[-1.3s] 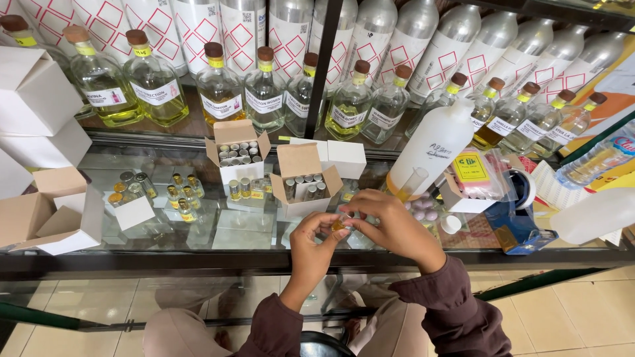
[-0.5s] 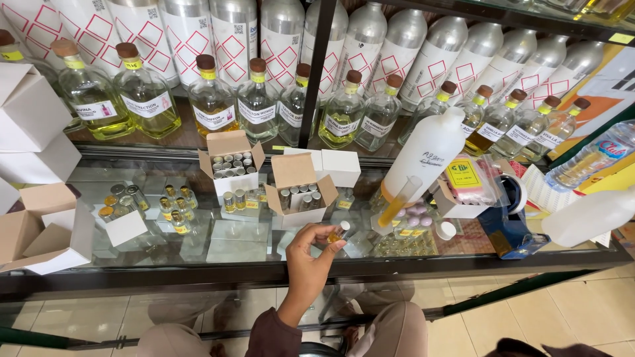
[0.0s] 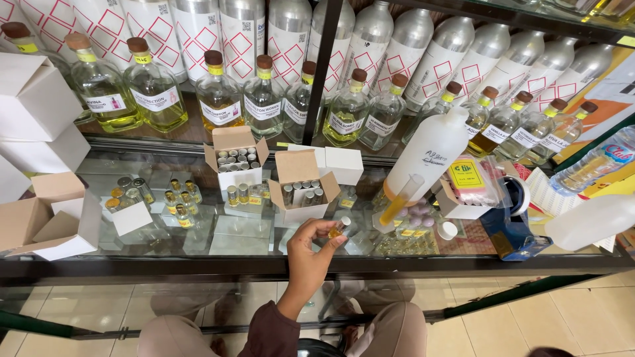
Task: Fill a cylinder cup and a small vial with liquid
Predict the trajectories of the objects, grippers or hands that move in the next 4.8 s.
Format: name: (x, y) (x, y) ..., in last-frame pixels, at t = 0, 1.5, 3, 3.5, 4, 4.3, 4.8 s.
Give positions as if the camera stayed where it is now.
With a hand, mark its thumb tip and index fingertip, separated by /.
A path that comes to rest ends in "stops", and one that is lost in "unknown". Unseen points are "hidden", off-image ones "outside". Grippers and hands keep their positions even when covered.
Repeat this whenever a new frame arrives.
small glass vial with silver cap: (338, 228) (336, 233) (230, 209) (229, 205) (230, 207) (231, 202) (228, 209)
left hand: (343, 235)/(339, 226) (344, 234)/(338, 227) (236, 215)/(225, 207) (234, 211)/(224, 201) (235, 214)/(227, 202) (235, 214)/(226, 199) (243, 219)/(188, 180)
right hand: outside/(524, 325) (340, 230)/(345, 225) unknown

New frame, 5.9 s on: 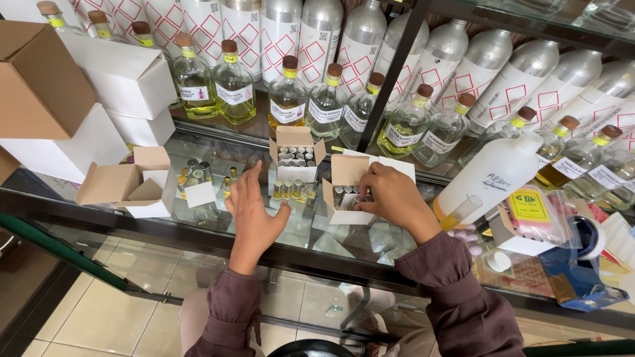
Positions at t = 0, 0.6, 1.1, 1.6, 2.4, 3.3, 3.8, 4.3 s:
small glass vial: (366, 196) (380, 193) (381, 220) (382, 248) (373, 240) (373, 242) (368, 231) (375, 240)
silver vial cap: hidden hidden hidden hidden (378, 234) (410, 229) (390, 239) hidden
left hand: (282, 205)/(260, 163) (283, 200)/(259, 164) (314, 231)/(309, 213) (380, 238)/(398, 250) (368, 232)/(375, 255) (363, 232)/(375, 257) (365, 232)/(376, 233) (375, 240)/(386, 249)
right hand: (361, 205)/(366, 199) (387, 206)/(395, 197) outside/(554, 335) (391, 247)/(412, 261) (377, 231)/(390, 241) (413, 237)/(409, 226) (389, 243)/(388, 233) (377, 230)/(393, 249)

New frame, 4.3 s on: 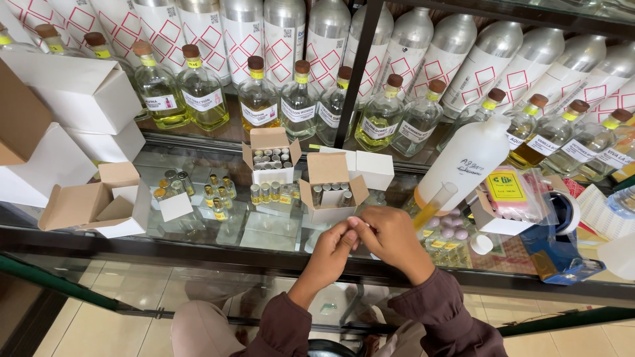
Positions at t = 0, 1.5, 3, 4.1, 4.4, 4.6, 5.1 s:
clear plastic roller plug: hidden hidden (385, 208) (379, 230) (376, 234) stops
left hand: (353, 228)/(364, 236) (353, 226)/(366, 234) (347, 226)/(361, 227) (357, 231)/(354, 221) stops
right hand: (351, 218)/(370, 235) (352, 211)/(367, 240) (387, 205)/(393, 235) (379, 238)/(379, 230) (378, 241)/(377, 231) (377, 243)/(375, 231) (427, 234)/(431, 228)

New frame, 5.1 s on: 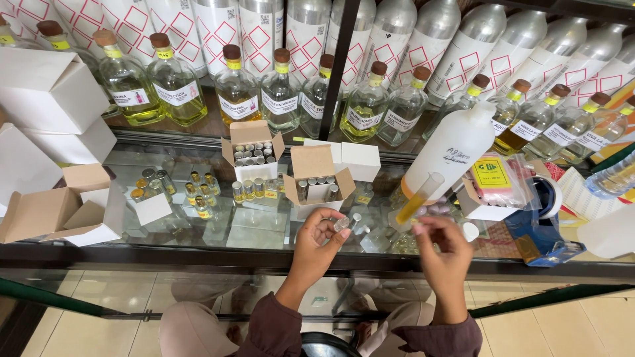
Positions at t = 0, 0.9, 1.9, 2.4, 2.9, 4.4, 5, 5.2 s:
clear measuring cylinder: (418, 199) (400, 222) (383, 228) stops
right hand: (416, 227)/(419, 221) (393, 230)/(396, 211) (380, 234)/(378, 221) stops

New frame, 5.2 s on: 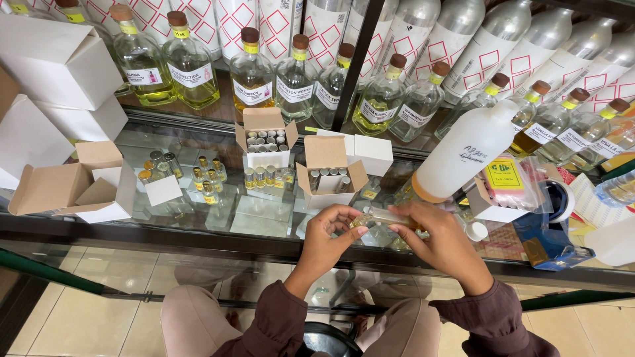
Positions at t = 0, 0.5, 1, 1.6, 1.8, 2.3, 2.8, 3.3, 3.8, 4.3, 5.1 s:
clear plastic roller plug: hidden hidden hidden hidden hidden hidden (378, 222) (378, 222) (384, 217) (365, 209) (362, 214)
clear measuring cylinder: (395, 218) (394, 218) (393, 218) (392, 219) (394, 219) (406, 214) (432, 198) (439, 190) stops
right hand: (390, 229)/(388, 216) (390, 228)/(388, 216) (391, 229)/(389, 216) (390, 227)/(386, 212) (388, 227)/(384, 211) (395, 220)/(397, 201) (431, 192)/(443, 185) (432, 218)/(438, 211) (383, 221)/(382, 214) (373, 210)/(364, 205) (365, 214)/(364, 210)

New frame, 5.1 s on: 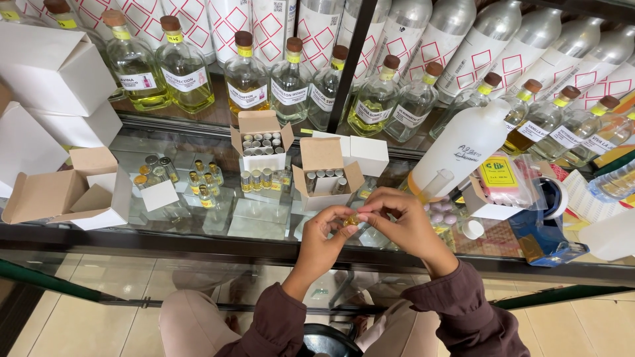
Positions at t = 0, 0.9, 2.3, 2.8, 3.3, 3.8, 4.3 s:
right hand: (359, 215)/(358, 211) (363, 210)/(357, 229) (365, 215)/(355, 207) (348, 209)/(375, 223) (354, 211)/(367, 220) (356, 213)/(359, 216) (354, 215)/(361, 218)

